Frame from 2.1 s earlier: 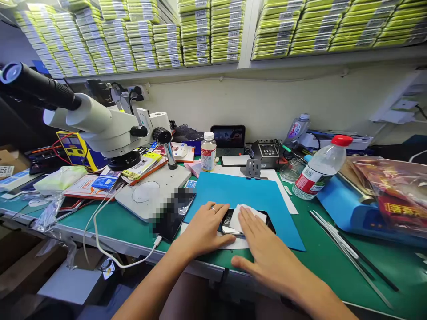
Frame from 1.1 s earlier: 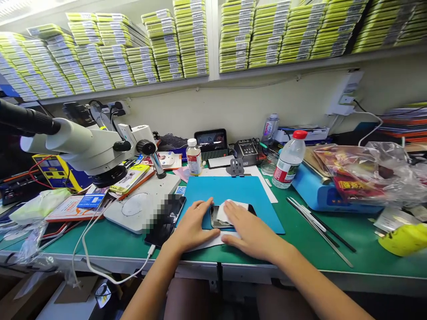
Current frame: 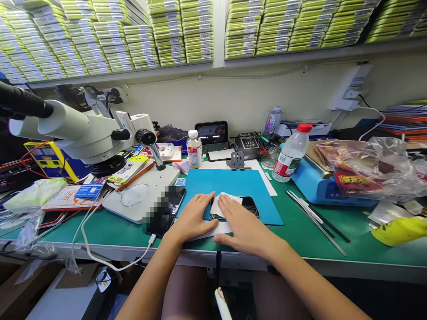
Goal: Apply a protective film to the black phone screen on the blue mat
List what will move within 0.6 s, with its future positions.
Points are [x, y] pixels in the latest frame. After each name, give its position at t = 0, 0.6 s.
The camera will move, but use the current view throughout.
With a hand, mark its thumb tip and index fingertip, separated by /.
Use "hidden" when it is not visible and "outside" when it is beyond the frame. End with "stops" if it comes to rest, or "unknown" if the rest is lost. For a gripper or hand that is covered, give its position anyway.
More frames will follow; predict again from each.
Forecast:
right hand: [215, 242]/[218, 202] [213, 254]/[214, 210]

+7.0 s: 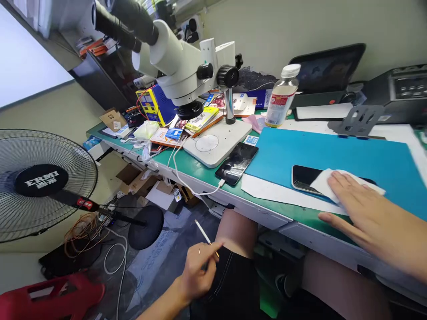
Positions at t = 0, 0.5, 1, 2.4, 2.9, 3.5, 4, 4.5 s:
black phone: [312, 180] [312, 180] [312, 180] [312, 180] [312, 180] [312, 180] [329, 184] [338, 175]
white cleaning wipe: [337, 184] [350, 179] [338, 180] [382, 197] [319, 171] [424, 169] [411, 161] [411, 161]
white cigarette: [204, 234] [325, 295] [325, 295] hidden hidden hidden hidden hidden
right hand: [313, 213]/[319, 177] [312, 206]/[318, 174] [288, 206]/[296, 173] [336, 216]/[353, 191] [281, 200]/[290, 173] [410, 174]/[388, 173] [320, 199]/[318, 166] [355, 182]/[342, 155]

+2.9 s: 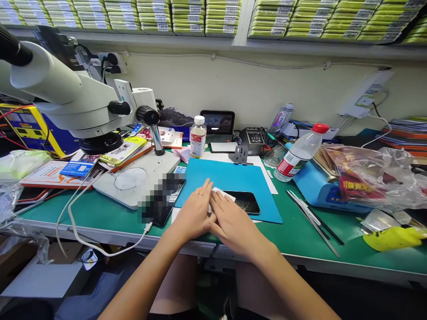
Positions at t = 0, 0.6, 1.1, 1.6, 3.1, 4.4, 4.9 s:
black phone: [239, 202] [239, 202] [231, 201] [232, 195] [232, 200] [236, 203] [233, 200]
white cleaning wipe: [220, 196] [264, 184] [256, 183] stops
left hand: [213, 211]/[214, 184] [220, 210]/[213, 181] [228, 213]/[220, 181] [239, 216]/[225, 173] [238, 221]/[232, 185] [242, 230]/[234, 186] [237, 216]/[227, 183]
right hand: [204, 225]/[209, 196] [261, 186]/[255, 186] [228, 215]/[224, 188] [240, 199]/[232, 180] [218, 209]/[227, 188] [221, 227]/[232, 189] [244, 210]/[244, 179]

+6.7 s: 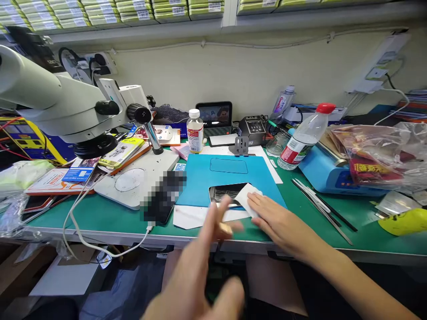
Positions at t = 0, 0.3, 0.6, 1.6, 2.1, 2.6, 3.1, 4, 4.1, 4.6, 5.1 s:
white cleaning wipe: [248, 197] [241, 191] [234, 190] [236, 187] [227, 189] [237, 187] [235, 190] [223, 193] [221, 189] [220, 191] [228, 195]
white cigarette: [225, 228] [196, 179] [195, 180] [210, 273] outside stops
left hand: [225, 246]/[208, 195] [221, 207]/[210, 171] [219, 210]/[207, 170] outside/[227, 277] unknown
right hand: [252, 217]/[242, 199] [236, 221]/[238, 191] [223, 222]/[228, 190] [221, 222]/[229, 188] [210, 217]/[220, 186] [215, 216]/[226, 185] [217, 218]/[223, 188] [205, 230]/[211, 194] [201, 226]/[210, 190] [200, 227]/[208, 193] [212, 224]/[220, 193]

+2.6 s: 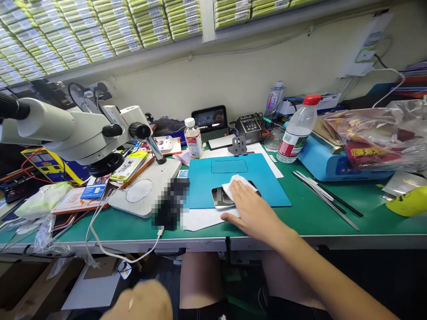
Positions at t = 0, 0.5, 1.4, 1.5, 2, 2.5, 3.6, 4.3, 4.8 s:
white cleaning wipe: [236, 186] [234, 188] [222, 192] [220, 189] [220, 191] [228, 194] [237, 189] [222, 186] [216, 186]
right hand: [219, 215]/[227, 185] [221, 217]/[225, 188] [210, 229]/[213, 195] [206, 226]/[212, 192] [206, 227]/[210, 195] [217, 223]/[223, 193] [225, 220]/[233, 189] [213, 215]/[216, 189] [205, 223]/[209, 193]

